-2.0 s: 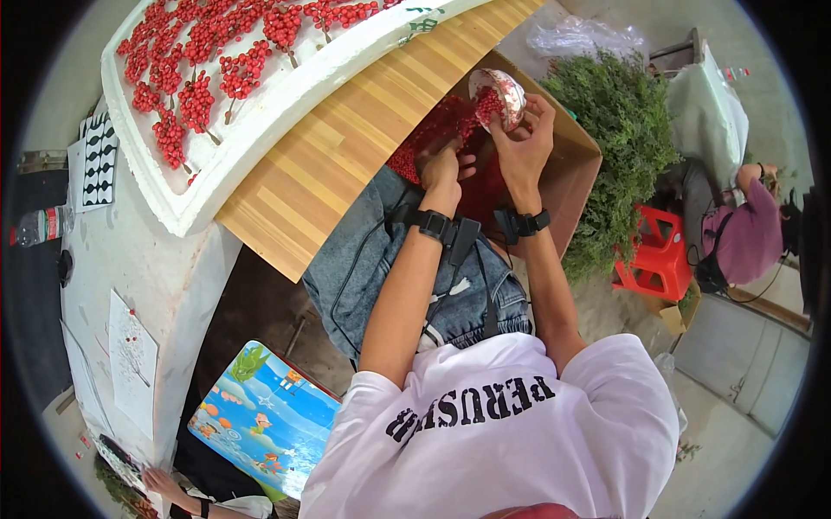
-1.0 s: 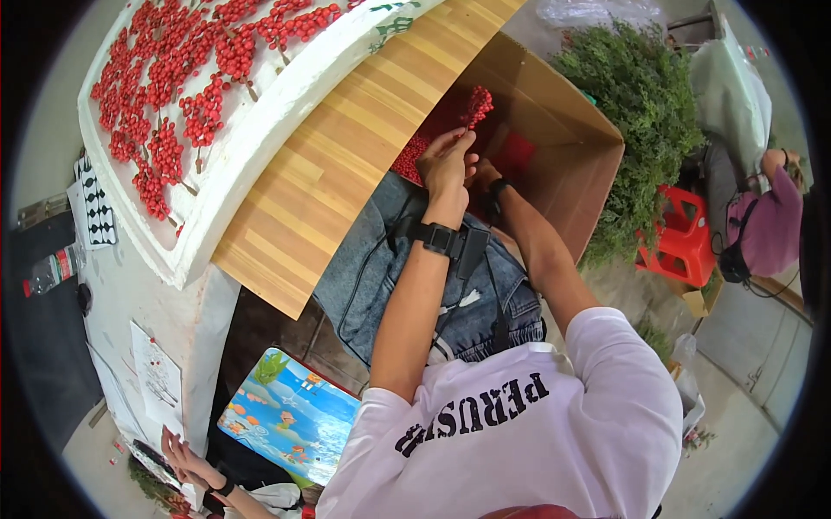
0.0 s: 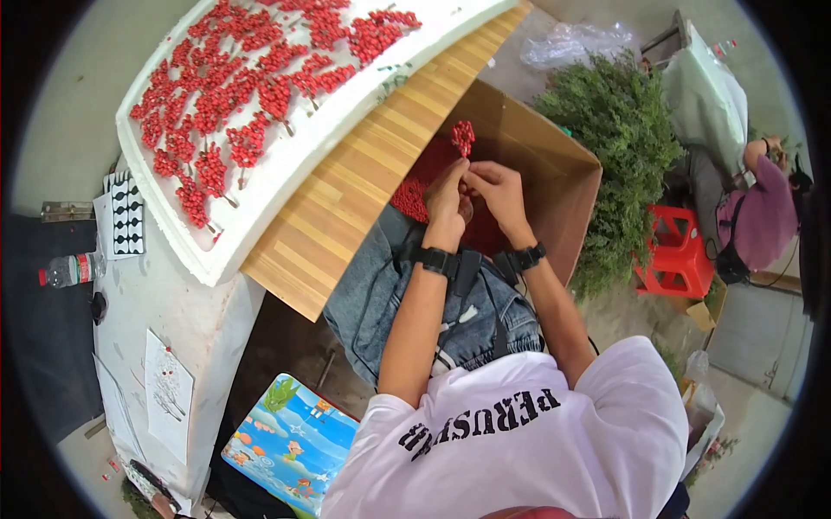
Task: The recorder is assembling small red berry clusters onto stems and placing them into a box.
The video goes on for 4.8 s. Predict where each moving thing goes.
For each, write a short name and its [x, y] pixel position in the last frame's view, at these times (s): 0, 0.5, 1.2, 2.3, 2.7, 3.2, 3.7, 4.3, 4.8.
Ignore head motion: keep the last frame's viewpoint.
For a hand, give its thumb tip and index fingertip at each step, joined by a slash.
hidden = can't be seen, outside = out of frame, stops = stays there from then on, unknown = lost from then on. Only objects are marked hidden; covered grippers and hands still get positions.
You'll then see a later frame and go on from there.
red berry sprig: [462, 136] [469, 144] [482, 139] outside outside outside outside hidden hidden
left hand: [465, 165]/[462, 164] [470, 172]/[470, 177] [482, 179]/[479, 166] [456, 161]/[463, 155] [451, 149]/[461, 146] [448, 151]/[457, 148] [457, 156]/[466, 153] [527, 419]/[522, 412] [187, 483]/[186, 486]
right hand: [469, 176]/[467, 173] [479, 176]/[472, 189] [499, 167]/[493, 173] outside outside outside outside [614, 117]/[582, 105] [541, 238]/[530, 218]

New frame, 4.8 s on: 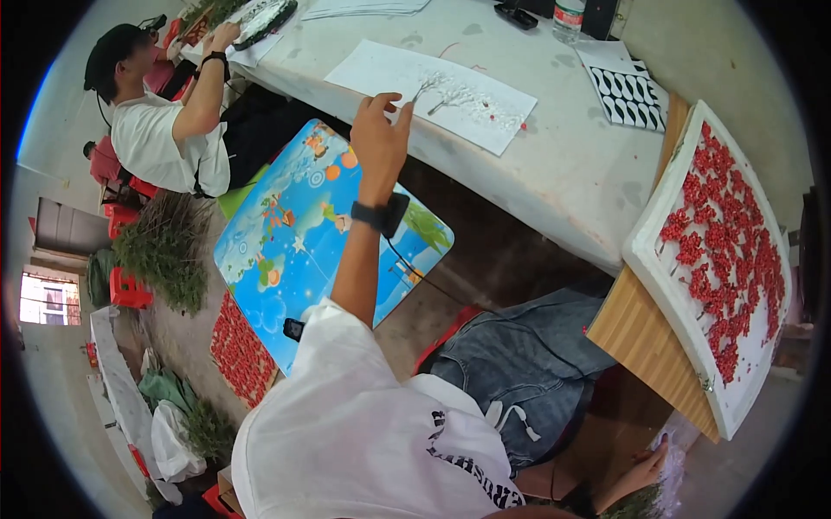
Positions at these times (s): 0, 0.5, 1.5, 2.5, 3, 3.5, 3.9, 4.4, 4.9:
branched sprig stem: [426, 87] [600, 203] [725, 371] [698, 397] [682, 378] [685, 376] [687, 375] [690, 373] [697, 371]
small clear plastic cup: hidden hidden [632, 391] [612, 381] [667, 403] [690, 388] [692, 386] [669, 387] [657, 381]
left hand: [415, 114]/[404, 108] [379, 102]/[373, 93] [711, 353]/[710, 346] [673, 383]/[671, 381] [661, 373]/[659, 370] [658, 367]/[658, 359] [658, 364]/[657, 355] [666, 367]/[663, 364] [672, 367]/[668, 366]
right hand: [667, 446]/[668, 438] [639, 364]/[637, 360] [627, 391]/[634, 394] [613, 390]/[617, 380] [660, 414]/[674, 410] [682, 397]/[700, 392] [684, 397]/[701, 394] [664, 393]/[673, 398] [632, 346]/[635, 345]

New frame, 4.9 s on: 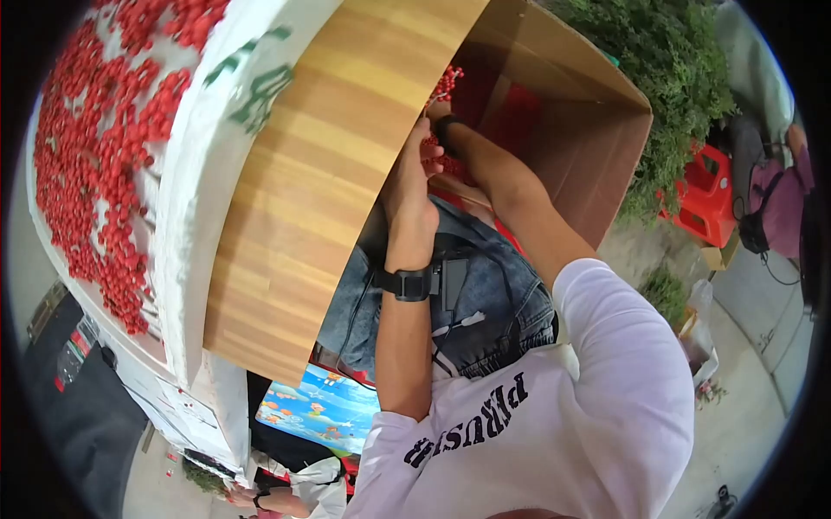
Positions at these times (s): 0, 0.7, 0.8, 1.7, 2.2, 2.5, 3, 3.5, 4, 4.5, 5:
branched sprig stem: [445, 84] [431, 142] [424, 157] [429, 209] [435, 204] [438, 201] [443, 195] [483, 144] [475, 87] [468, 106] [461, 159]
small clear plastic cup: [477, 112] [452, 149] [473, 159] [504, 237] [495, 244] [493, 261] [496, 263] [471, 114] [480, 122] [491, 131] [504, 143]
left hand: [436, 123]/[434, 125] [431, 174]/[427, 173] [426, 187]/[422, 184] [425, 234]/[418, 221] [429, 238]/[424, 223] [433, 234]/[425, 217] [435, 222]/[422, 205] [464, 188]/[456, 177] [466, 134]/[456, 127] [466, 151]/[454, 142] [454, 200]/[440, 192]
right hand: [422, 97]/[423, 86] [455, 158]/[440, 143] [481, 173]/[470, 150] [505, 265]/[538, 209] [499, 280]/[550, 209] [490, 298]/[556, 232] [471, 299]/[553, 241] [469, 124]/[482, 100] [445, 90]/[444, 67] [430, 139]/[425, 127] [512, 174]/[515, 144]

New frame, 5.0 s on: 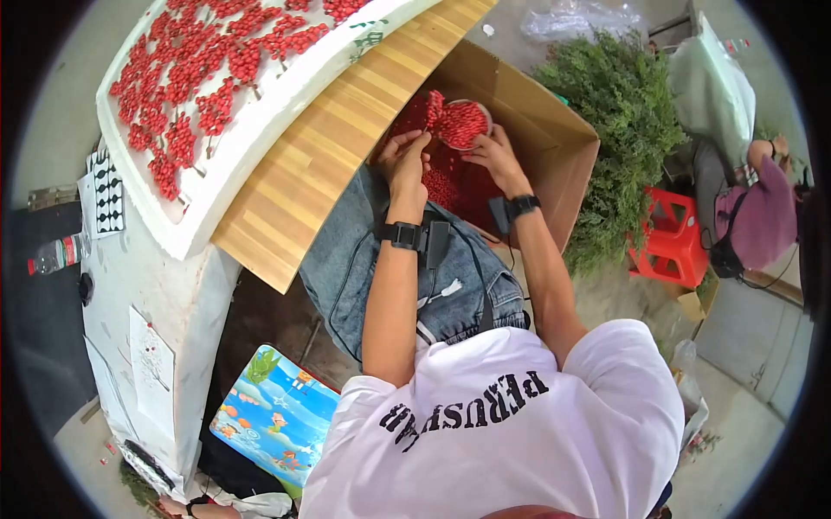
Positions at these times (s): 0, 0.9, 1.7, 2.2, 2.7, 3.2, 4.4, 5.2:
branched sprig stem: [434, 109] [414, 117] [429, 102] [442, 101] [430, 120] [432, 141] [442, 102] [421, 125]
small clear plastic cup: [465, 125] [467, 89] [464, 127] [443, 171] [493, 119] [465, 132] [452, 159] [422, 197]
left hand: [429, 137]/[420, 133] [413, 138]/[406, 139] [413, 112]/[411, 116] [419, 110]/[418, 115] [410, 129]/[409, 137] [406, 146]/[407, 155] [412, 117]/[410, 124] [401, 139]/[402, 147]
right hand: [470, 143]/[473, 128] [455, 118]/[492, 89] [461, 134]/[458, 123] [454, 162]/[447, 155] [505, 134]/[507, 117] [474, 142]/[501, 121] [439, 167]/[440, 150] [418, 151]/[411, 146]

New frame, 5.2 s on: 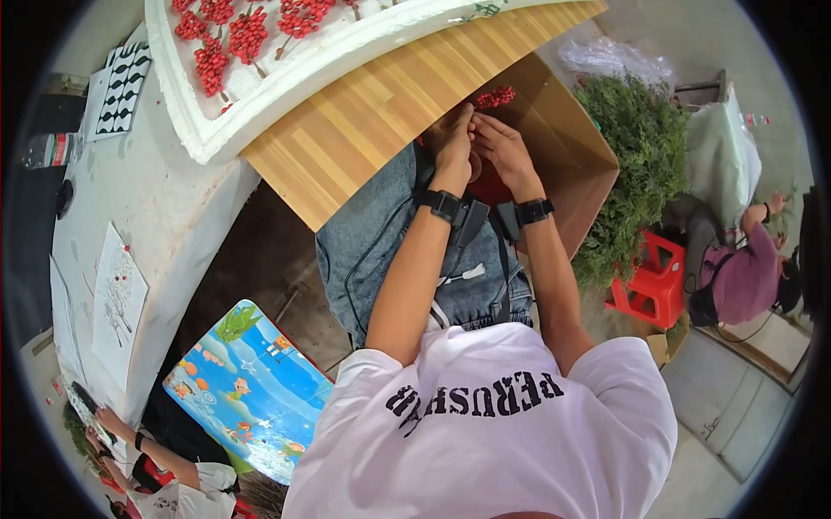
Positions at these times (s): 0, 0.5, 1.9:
branched sprig stem: [493, 97] [491, 94] [618, 60]
left hand: [471, 104]/[469, 112] [468, 104]/[468, 112] [491, 111]/[497, 117]
right hand: [481, 121]/[472, 116] [479, 115]/[469, 112] [602, 86]/[599, 79]

